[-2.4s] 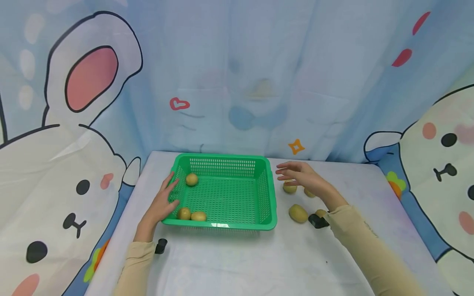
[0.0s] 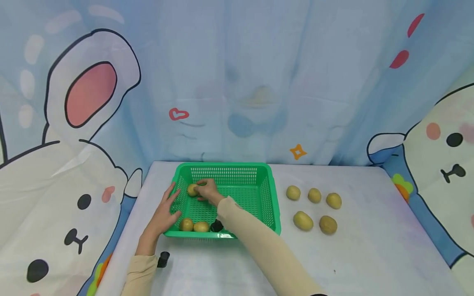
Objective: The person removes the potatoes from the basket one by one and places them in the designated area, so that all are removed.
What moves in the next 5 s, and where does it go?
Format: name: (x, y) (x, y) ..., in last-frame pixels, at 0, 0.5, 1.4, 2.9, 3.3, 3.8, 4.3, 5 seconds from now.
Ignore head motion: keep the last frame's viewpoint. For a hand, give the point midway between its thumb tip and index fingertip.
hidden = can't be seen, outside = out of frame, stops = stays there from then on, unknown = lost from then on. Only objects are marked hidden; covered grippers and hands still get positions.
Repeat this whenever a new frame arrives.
small yellow potato: (193, 190) (191, 196) (246, 190) (349, 220) (346, 221) stops
right hand: (209, 185) (208, 190) (262, 185) (364, 216) (360, 217) (369, 212) (346, 192) (268, 180)

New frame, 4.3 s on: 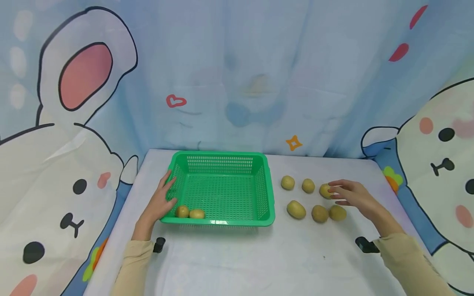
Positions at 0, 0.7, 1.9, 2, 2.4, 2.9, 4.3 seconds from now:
oval yellow potato: (197, 214) (197, 214) (197, 214) (197, 214) (197, 214) (197, 213) (203, 199)
right hand: (339, 184) (264, 171) (202, 190) (201, 192) (201, 199) (206, 207) (216, 193)

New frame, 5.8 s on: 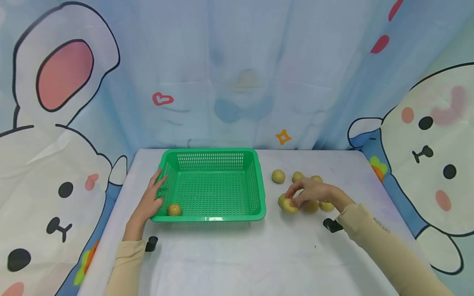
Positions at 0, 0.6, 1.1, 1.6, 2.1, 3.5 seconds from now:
oval yellow potato: (290, 206) (287, 222) (256, 238) stops
right hand: (300, 200) (297, 217) (294, 207) (271, 171) (218, 171) (186, 204)

